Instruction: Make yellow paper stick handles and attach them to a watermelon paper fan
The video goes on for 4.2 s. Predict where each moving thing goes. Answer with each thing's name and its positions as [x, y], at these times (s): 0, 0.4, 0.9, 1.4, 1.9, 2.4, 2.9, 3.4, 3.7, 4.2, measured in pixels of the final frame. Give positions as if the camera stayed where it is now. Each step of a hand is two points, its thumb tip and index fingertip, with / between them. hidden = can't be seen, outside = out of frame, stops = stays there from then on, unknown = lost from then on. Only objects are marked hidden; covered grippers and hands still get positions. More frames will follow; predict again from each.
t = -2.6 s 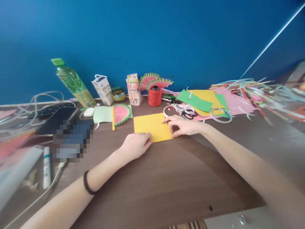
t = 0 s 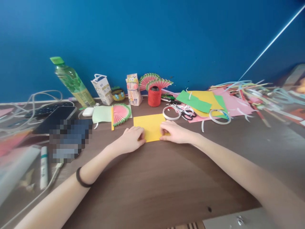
left hand: [144, 139]/[141, 141] [142, 141]/[142, 139] [135, 143]/[142, 142] [136, 142]/[150, 139] [136, 141]/[150, 143] [136, 142]/[150, 144] [141, 142]/[142, 143] [140, 139]/[141, 142] [140, 137]/[141, 141] [139, 138]/[140, 140]
right hand: [160, 139]/[164, 135] [163, 138]/[164, 137] [172, 136]/[163, 136] [173, 137]/[153, 139] [173, 138]/[152, 141] [171, 137]/[155, 143] [164, 141]/[163, 141] [165, 136]/[164, 139] [165, 135]/[163, 139] [164, 135]/[163, 137]

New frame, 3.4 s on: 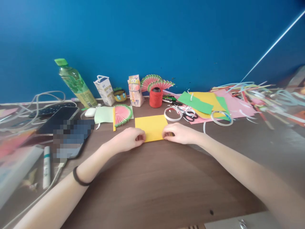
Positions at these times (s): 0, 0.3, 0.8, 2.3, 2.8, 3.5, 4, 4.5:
left hand: [141, 140]/[143, 143] [142, 138]/[142, 142] [140, 139]/[141, 141] [148, 153]/[151, 141] [140, 140]/[145, 145] [145, 136]/[146, 138] [144, 136]/[147, 138] [144, 143]/[149, 143]
right hand: [167, 137]/[165, 141] [166, 136]/[165, 140] [166, 136]/[165, 138] [173, 142]/[169, 145] [171, 136]/[168, 140] [163, 135]/[165, 137] [163, 135]/[165, 135] [163, 136]/[153, 139]

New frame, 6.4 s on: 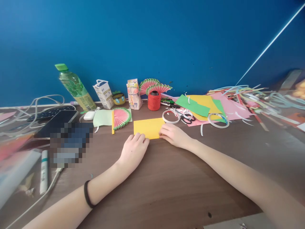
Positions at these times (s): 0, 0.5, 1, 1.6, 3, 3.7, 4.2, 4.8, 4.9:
left hand: [138, 143]/[143, 147] [143, 147]/[149, 140] [139, 147]/[145, 143] [140, 138]/[140, 141] [141, 135]/[141, 138] [140, 135]/[139, 139] stops
right hand: [160, 135]/[161, 138] [156, 142]/[153, 140] [163, 138]/[166, 142] [161, 136]/[165, 137] [161, 133]/[165, 136] stops

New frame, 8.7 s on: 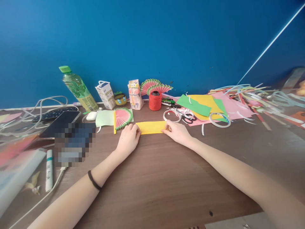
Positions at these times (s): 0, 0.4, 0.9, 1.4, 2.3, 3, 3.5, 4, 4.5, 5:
left hand: [138, 132]/[138, 134] [139, 133]/[142, 136] [141, 132]/[141, 136] [139, 132]/[140, 134] [140, 137]/[142, 139] [145, 140]/[149, 133] [144, 134]/[145, 136] [139, 134]/[143, 136] [143, 135]/[142, 138] [142, 133]/[143, 136]
right hand: [163, 131]/[167, 130] [164, 130]/[163, 133] [162, 130]/[163, 133] [163, 131]/[164, 133] [164, 130]/[156, 133] [164, 134]/[159, 134] [161, 133]/[163, 135] stops

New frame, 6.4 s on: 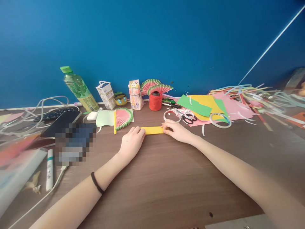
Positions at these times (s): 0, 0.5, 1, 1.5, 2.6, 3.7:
right hand: [164, 131]/[166, 133] [164, 131]/[168, 133] [163, 131]/[166, 132] [163, 130]/[166, 132] [164, 130]/[166, 131] [160, 133]/[156, 135]

